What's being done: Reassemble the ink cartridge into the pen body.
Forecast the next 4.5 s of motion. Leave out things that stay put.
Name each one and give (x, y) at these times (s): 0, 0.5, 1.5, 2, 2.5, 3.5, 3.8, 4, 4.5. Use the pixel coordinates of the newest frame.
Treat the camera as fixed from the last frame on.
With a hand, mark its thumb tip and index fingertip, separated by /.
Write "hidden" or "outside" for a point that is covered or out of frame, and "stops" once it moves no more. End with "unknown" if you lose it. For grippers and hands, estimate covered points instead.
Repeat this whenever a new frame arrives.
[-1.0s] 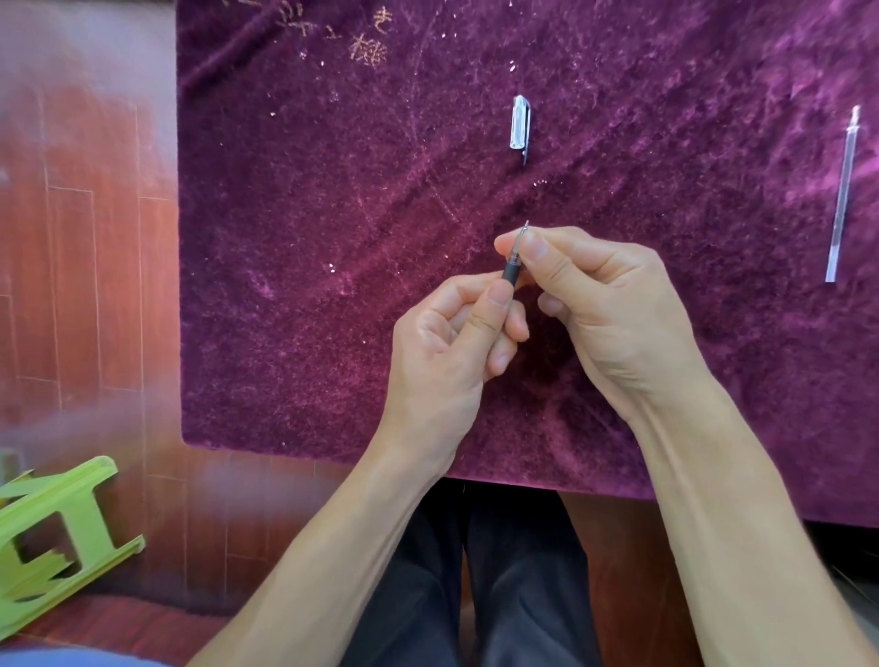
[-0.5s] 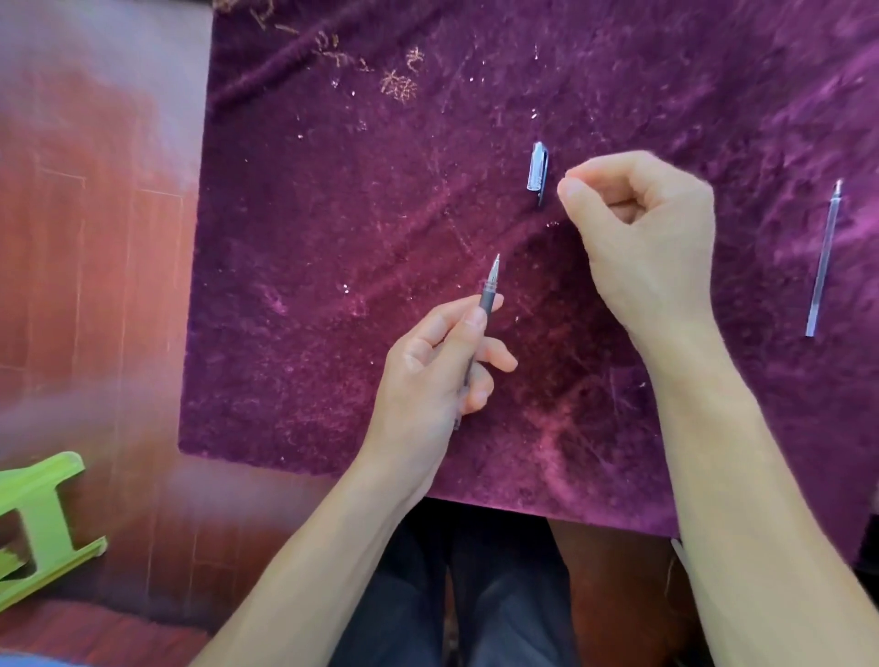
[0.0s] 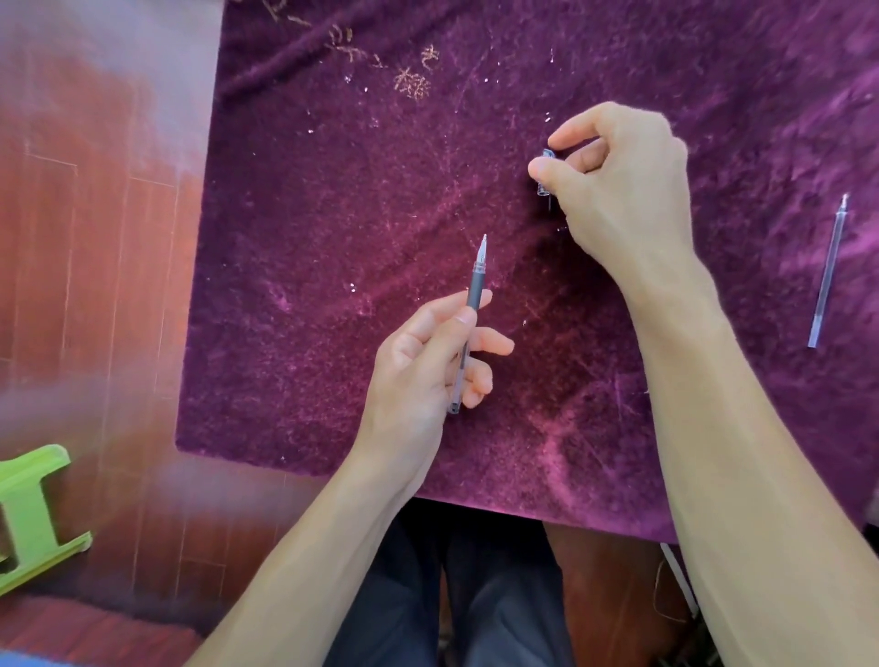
pen body with dark grip: (470, 325) (492, 320) (523, 363) (518, 364) (513, 358) (531, 337) (575, 322) (598, 287) (627, 255)
clear pen cap with clip: (547, 173) (547, 217) (578, 294) (567, 301) (556, 297) (564, 271) (612, 265) (633, 232) (648, 183)
left hand: (466, 316)/(492, 297) (488, 321)/(505, 317) (520, 367)/(536, 361) (513, 369)/(528, 362) (506, 359)/(523, 357) (520, 350)/(534, 337) (560, 343)/(575, 334) (571, 323)/(585, 315) (526, 425)/(534, 438)
right hand: (540, 155)/(551, 142) (558, 197)/(557, 190) (595, 278)/(597, 267) (578, 292)/(580, 282) (564, 288)/(569, 282) (548, 350)/(537, 343) (577, 325)/(578, 326) (601, 294)/(601, 298) (636, 231)/(635, 230)

